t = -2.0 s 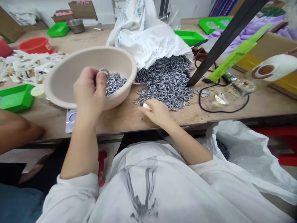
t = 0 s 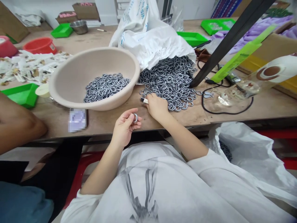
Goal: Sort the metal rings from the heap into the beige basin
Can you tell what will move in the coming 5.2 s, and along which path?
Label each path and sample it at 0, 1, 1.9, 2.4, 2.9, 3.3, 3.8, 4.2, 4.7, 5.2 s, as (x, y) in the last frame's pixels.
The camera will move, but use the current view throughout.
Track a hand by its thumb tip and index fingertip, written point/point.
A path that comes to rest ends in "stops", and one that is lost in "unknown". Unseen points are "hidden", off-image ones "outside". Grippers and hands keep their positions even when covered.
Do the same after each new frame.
small knife with white-wrapped handle: (145, 100) (148, 110) (145, 108) (136, 104) (147, 114) (140, 121) (149, 105) (140, 100) (147, 113) (141, 120)
bunch of grey metal rings: (135, 118) (138, 113) (139, 122) (134, 119) (138, 118) (136, 119) (138, 122) (128, 123) (137, 122) (135, 123)
left hand: (137, 114)/(137, 110) (137, 109)/(139, 116) (141, 114)/(139, 127) (136, 116)/(137, 118) (138, 113)/(139, 121) (137, 113)/(136, 123) (140, 115)/(138, 127) (130, 113)/(132, 120) (142, 114)/(141, 123) (139, 112)/(136, 123)
right hand: (146, 102)/(148, 100) (138, 109)/(142, 113) (144, 110)/(147, 118) (138, 103)/(136, 103) (138, 114)/(142, 117) (140, 121)/(144, 127) (146, 104)/(148, 110) (143, 100)/(142, 98) (138, 112)/(138, 118) (138, 120)/(145, 125)

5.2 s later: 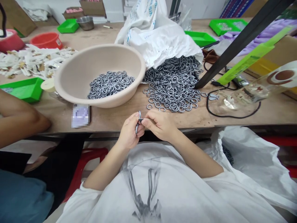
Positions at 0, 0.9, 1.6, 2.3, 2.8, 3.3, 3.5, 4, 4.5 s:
small knife with white-wrapped handle: (144, 120) (149, 106) (149, 113) (146, 121) (150, 116) (145, 121) (145, 118) (150, 116) (161, 101)
bunch of grey metal rings: (138, 122) (134, 123) (140, 126) (141, 123) (141, 124) (139, 123) (140, 124) (142, 126) (106, 83)
left hand: (143, 112)/(139, 122) (138, 115)/(140, 116) (147, 116)/(145, 123) (145, 116)/(140, 123) (146, 116)/(143, 124) (143, 115)/(140, 122) (145, 120)/(140, 124) (148, 115)/(143, 124) (116, 80)/(112, 79)
right hand: (141, 119)/(147, 125) (149, 108)/(150, 105) (140, 116)/(143, 115) (143, 121)/(148, 127) (139, 118)/(143, 121) (140, 123)/(148, 128) (144, 116)/(153, 123) (140, 119)/(142, 118) (154, 101)/(156, 103)

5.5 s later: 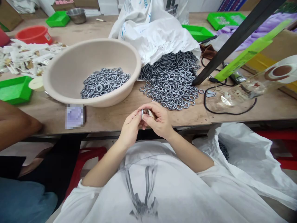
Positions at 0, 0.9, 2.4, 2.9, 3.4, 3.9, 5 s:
small knife with white-wrapped handle: (149, 113) (145, 119) (149, 111) (142, 119) (148, 108) (148, 109) (154, 108)
bunch of grey metal rings: (142, 115) (141, 114) (141, 115) (140, 115) (139, 116) (141, 119) (143, 121)
left hand: (144, 111)/(145, 117) (145, 111)/(140, 120) (141, 110)/(140, 119) (143, 110)/(138, 119) (141, 112)/(142, 112) (141, 110)/(143, 117) (146, 113)/(143, 123)
right hand: (142, 115)/(139, 110) (141, 122)/(148, 125) (142, 111)/(140, 107) (138, 122)/(146, 126) (144, 110)/(147, 106) (141, 110)/(144, 116) (146, 108)/(148, 114)

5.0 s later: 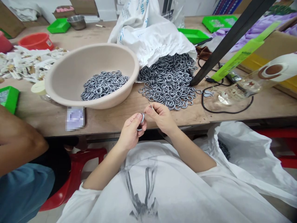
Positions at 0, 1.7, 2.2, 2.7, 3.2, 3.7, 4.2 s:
small knife with white-wrapped handle: (152, 108) (150, 117) (160, 108) (162, 109) (157, 116) (156, 111) (153, 110)
bunch of grey metal rings: (142, 121) (141, 127) (93, 72) hidden hidden hidden hidden
bunch of grey metal rings: hidden hidden hidden (149, 107) (150, 116) (147, 116) (153, 127)
left hand: (145, 113)/(142, 123) (146, 117)/(143, 127) (94, 67)/(96, 64) (145, 110)/(149, 107) (153, 114)/(152, 122) (149, 113)/(145, 125) (155, 121)/(148, 135)
right hand: (145, 108)/(147, 115) (141, 121)/(146, 120) (158, 110)/(157, 107) (152, 108)/(151, 109) (150, 119)/(145, 113) (156, 112)/(153, 116) (153, 112)/(155, 119)

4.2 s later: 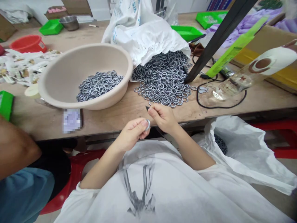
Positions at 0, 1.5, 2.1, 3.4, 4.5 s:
small knife with white-wrapped handle: (148, 108) (149, 116) (144, 119) (153, 103) (152, 115)
bunch of grey metal rings: (148, 125) (142, 117) (141, 116) (133, 125) (140, 120)
left hand: (149, 119)/(143, 133) (144, 113)/(143, 123) (142, 111)/(140, 122) (139, 109)/(137, 114) (139, 112)/(142, 118)
right hand: (148, 110)/(151, 118) (141, 118)/(141, 112) (141, 123)/(149, 127) (144, 103)/(147, 110) (142, 121)/(139, 116)

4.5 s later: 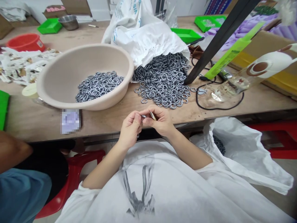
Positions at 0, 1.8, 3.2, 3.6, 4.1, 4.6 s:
small knife with white-wrapped handle: (153, 116) (143, 106) (150, 110) (142, 120) (162, 95) (159, 96)
bunch of grey metal rings: (141, 121) (109, 74) hidden hidden hidden hidden
left hand: (140, 113)/(142, 119) (96, 63)/(105, 76) (141, 108)/(139, 123) (139, 109)/(137, 121) (143, 115)/(145, 122) (142, 112)/(141, 113)
right hand: (143, 122)/(140, 117) (138, 110)/(141, 102) (146, 113)/(147, 118) (139, 122)/(148, 128) (154, 98)/(159, 96) (158, 97)/(159, 96)

